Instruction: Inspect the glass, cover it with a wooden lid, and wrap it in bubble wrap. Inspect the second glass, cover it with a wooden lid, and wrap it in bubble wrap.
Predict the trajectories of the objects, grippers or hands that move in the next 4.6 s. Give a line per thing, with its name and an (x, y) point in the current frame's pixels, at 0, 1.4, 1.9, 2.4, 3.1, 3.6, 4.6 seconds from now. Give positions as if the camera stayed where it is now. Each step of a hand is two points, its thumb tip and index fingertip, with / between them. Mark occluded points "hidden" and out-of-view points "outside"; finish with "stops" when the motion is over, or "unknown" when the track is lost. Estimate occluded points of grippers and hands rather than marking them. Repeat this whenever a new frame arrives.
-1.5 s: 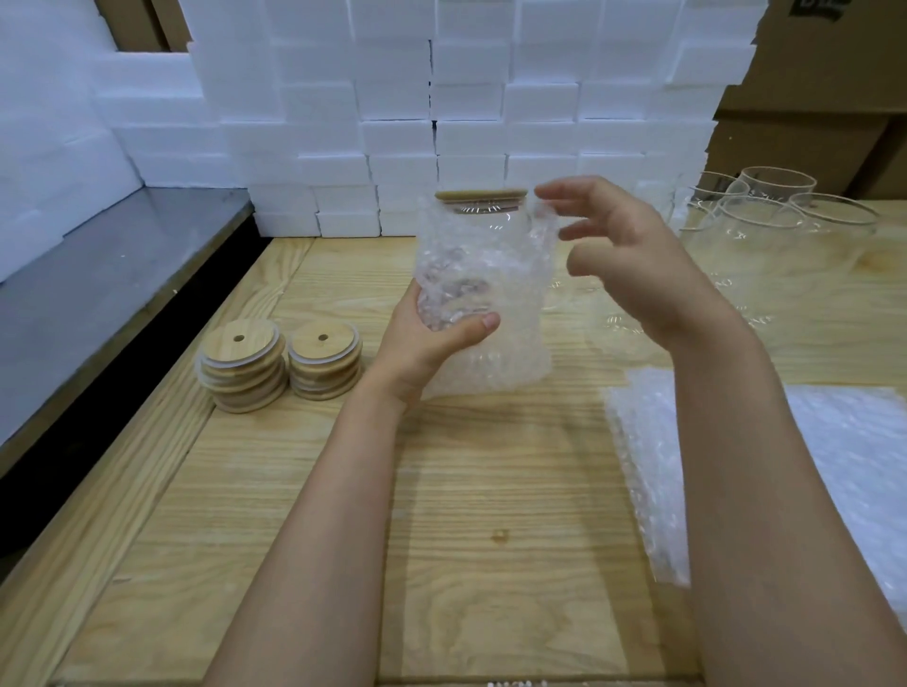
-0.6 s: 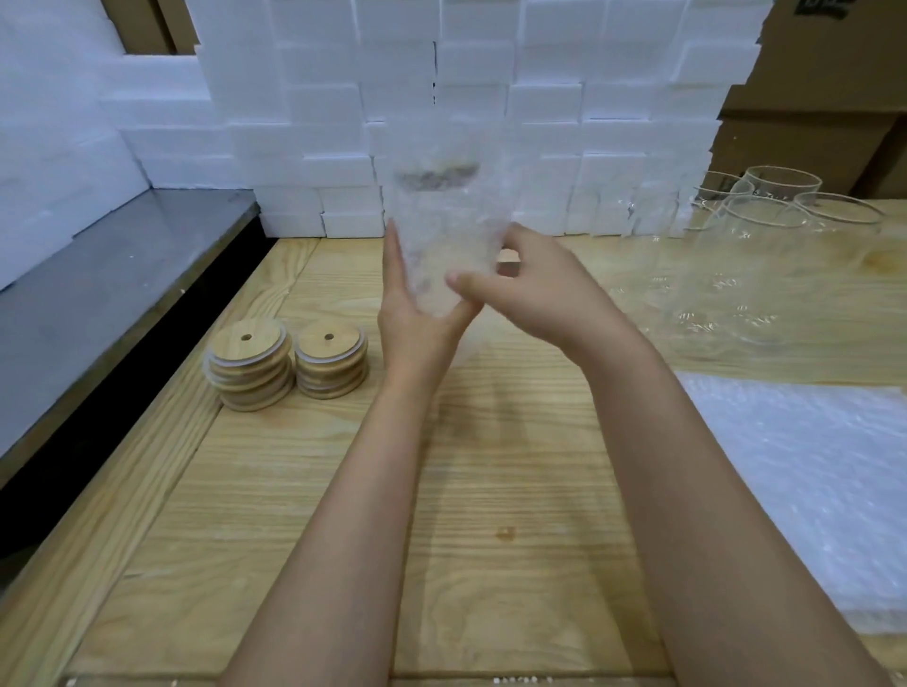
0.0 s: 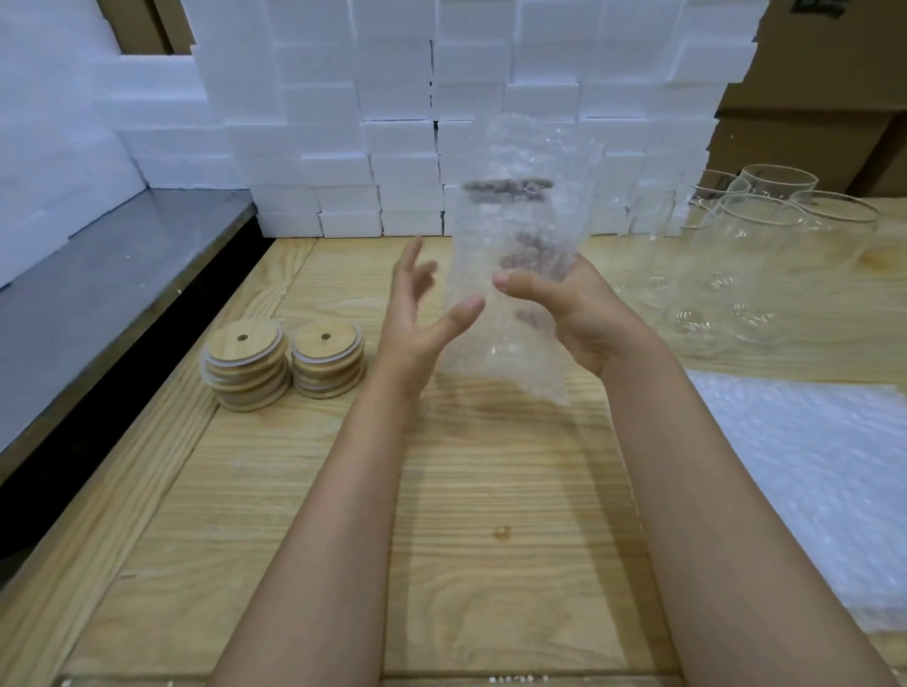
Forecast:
bubble-wrapped glass with wooden lid: (513, 265) (404, 237) (315, 214) stops
clear drinking glass: hidden (544, 245) (544, 245) (544, 245) (544, 245) (526, 246) (465, 283)
left hand: (487, 304)/(434, 243) (465, 377)/(453, 375) unknown
right hand: (485, 282)/(497, 244) (368, 261)/(415, 234) (282, 237)/(344, 200) (405, 253)/(414, 242) (537, 288)/(529, 296) (532, 287)/(524, 291) (519, 275)/(493, 264)

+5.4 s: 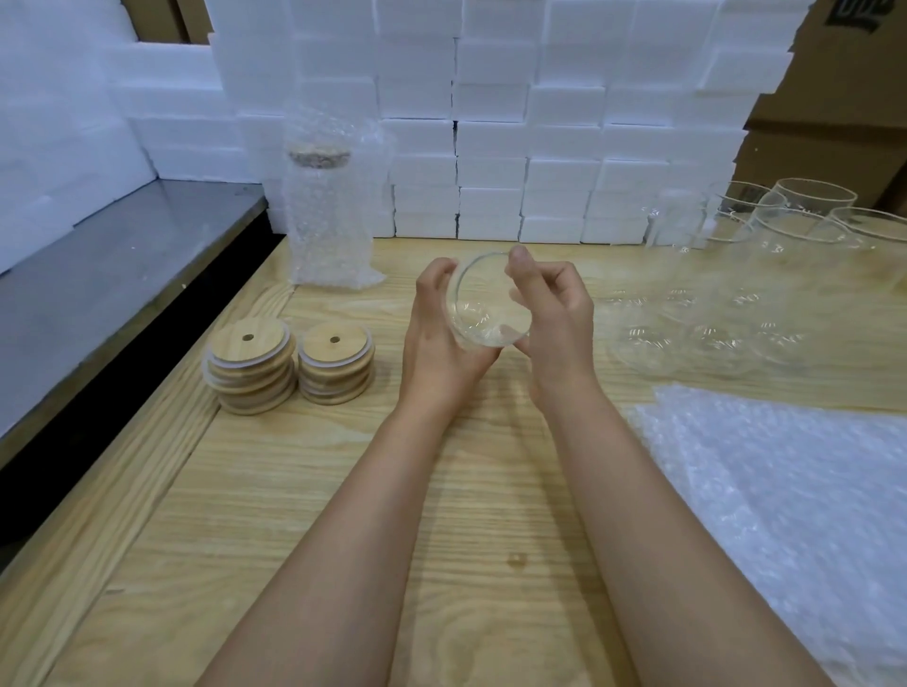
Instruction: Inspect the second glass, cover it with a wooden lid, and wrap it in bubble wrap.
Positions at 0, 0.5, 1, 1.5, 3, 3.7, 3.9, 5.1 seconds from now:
clear drinking glass: (488, 300) (489, 305) (481, 300) (477, 298) (484, 280) (489, 296) (481, 295) (473, 291)
left hand: (509, 332)/(452, 263) (502, 336)/(454, 266) (505, 332)/(445, 266) (508, 324)/(440, 265) (438, 265)/(422, 235) (470, 272)/(495, 281) (458, 267)/(466, 281) (431, 260)/(487, 286)
right hand: (510, 249)/(513, 272) (457, 270)/(505, 263) (512, 261)/(499, 257) (475, 341)/(484, 257) (462, 327)/(525, 240) (540, 274)/(504, 301) (462, 299)/(497, 261) (447, 347)/(495, 251)

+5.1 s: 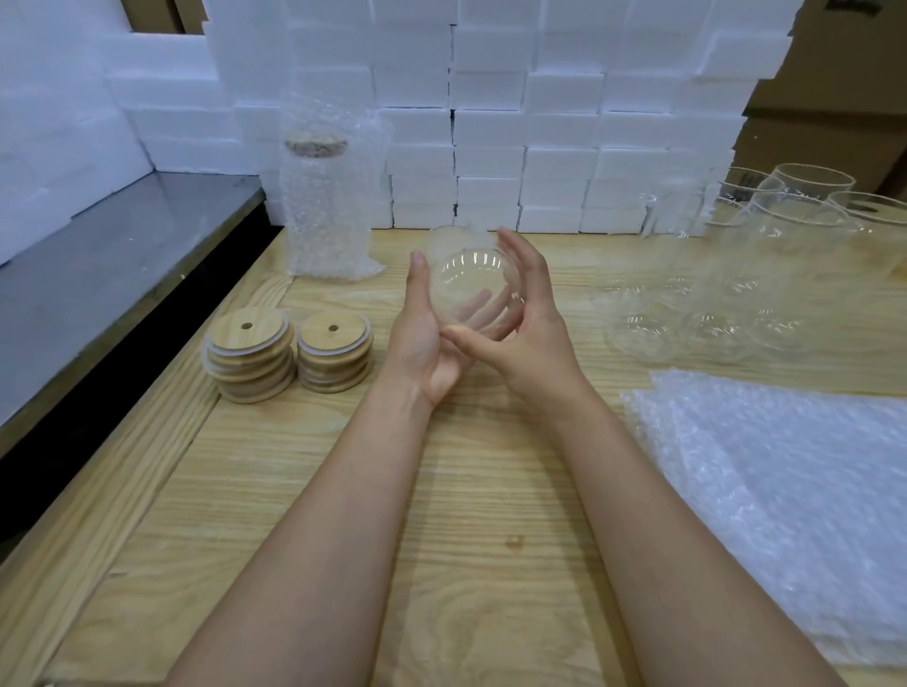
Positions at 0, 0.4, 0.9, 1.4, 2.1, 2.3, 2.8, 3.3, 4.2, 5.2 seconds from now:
clear drinking glass: (471, 278) (465, 278) (482, 284) (493, 282) (486, 282) (481, 273) (505, 267) (486, 255) (487, 263) (496, 259)
left hand: (428, 247)/(485, 274) (415, 249)/(493, 250) (447, 250)/(483, 259) (439, 252)/(503, 268) (463, 256)/(431, 245) (482, 266)/(455, 246) (459, 258)/(466, 249) (478, 257)/(460, 239) (448, 255)/(483, 269) (436, 259)/(477, 265)
right hand: (445, 334)/(492, 237) (471, 308)/(495, 234) (499, 258)/(509, 248) (467, 269)/(519, 250) (525, 273)/(530, 278) (468, 284)/(529, 287) (548, 312)/(531, 317) (546, 293)/(532, 297) (535, 307)/(513, 290) (537, 293)/(524, 277)

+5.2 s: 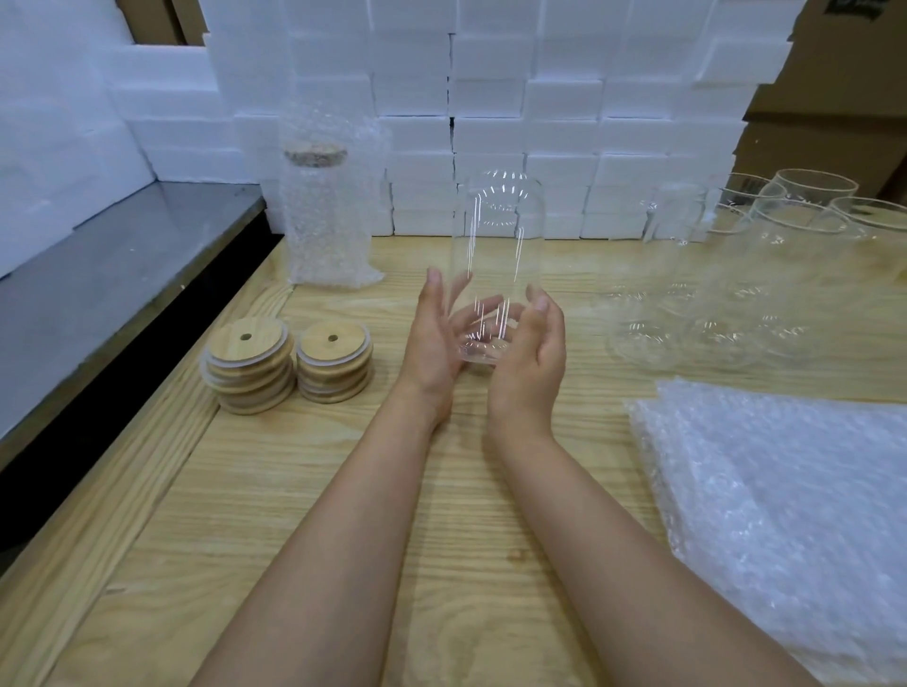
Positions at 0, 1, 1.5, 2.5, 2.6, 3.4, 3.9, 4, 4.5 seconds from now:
clear drinking glass: (496, 268) (493, 266) (487, 267) (497, 269) (494, 269) (499, 269) (489, 270) (492, 271) (518, 271)
left hand: (436, 268)/(477, 273) (424, 270)/(452, 275) (452, 271)/(478, 282) (457, 272)/(497, 292) (456, 273)/(496, 289) (447, 267)/(472, 279) (470, 274)/(481, 284) (480, 279)/(481, 277) (531, 330)/(480, 246)
right hand: (537, 303)/(524, 286) (522, 295)/(527, 282) (543, 305)/(520, 288) (545, 300)/(510, 292) (543, 299)/(509, 291) (529, 289)/(518, 284) (530, 283)/(507, 279) (514, 282)/(508, 275) (479, 301)/(522, 273)

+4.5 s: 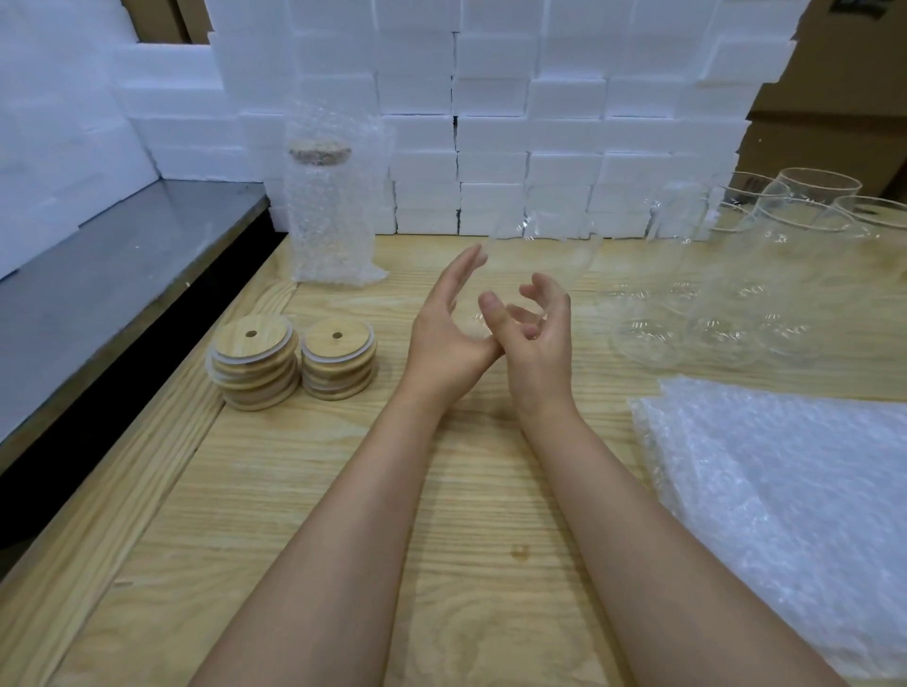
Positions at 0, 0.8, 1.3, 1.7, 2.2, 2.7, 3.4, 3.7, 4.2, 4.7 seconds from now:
clear drinking glass: (522, 269) (499, 293) (503, 282) (484, 288) (503, 283) (489, 296) (503, 282) (506, 295) stops
left hand: (534, 327)/(484, 244) (513, 330)/(456, 261) (516, 336)/(467, 262) (521, 340)/(458, 265) (518, 338)/(466, 257) (485, 314)/(448, 260) (539, 332)/(478, 275) (521, 340)/(480, 275) (385, 334)/(409, 261) (371, 323)/(407, 292)
right hand: (483, 299)/(525, 271) (451, 332)/(508, 270) (455, 316)/(523, 252) (448, 331)/(511, 253) (457, 321)/(521, 254) (445, 336)/(514, 257) (474, 296)/(537, 251) (476, 298)/(534, 260) (484, 297)/(537, 259) (484, 298)/(535, 260)

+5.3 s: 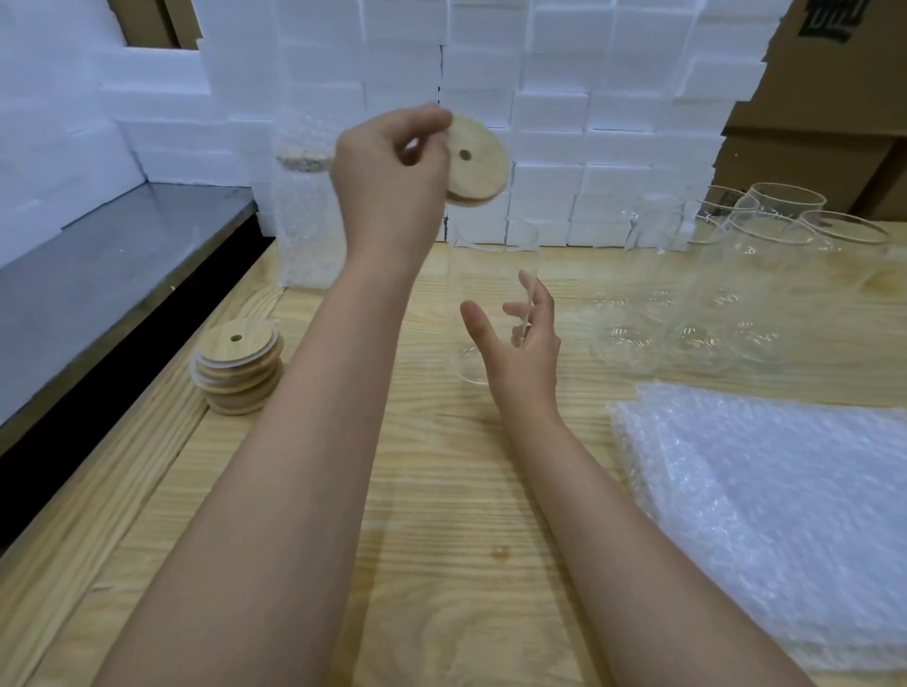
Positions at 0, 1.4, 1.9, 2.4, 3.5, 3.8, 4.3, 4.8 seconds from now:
round wooden lid: (465, 156) (498, 223) stops
bubble wrap pouch: (778, 503) (778, 503) (778, 503) hidden (484, 437) (479, 440) (474, 447) (488, 443)
left hand: (432, 138)/(448, 112) (494, 332)/(451, 281) (497, 341)/(452, 285) (476, 314)/(451, 284) (458, 342)/(470, 349) (440, 337)/(457, 362) (418, 319)/(450, 287) (425, 342)/(442, 353)
right hand: (464, 303)/(519, 271) (459, 314)/(541, 265) unknown

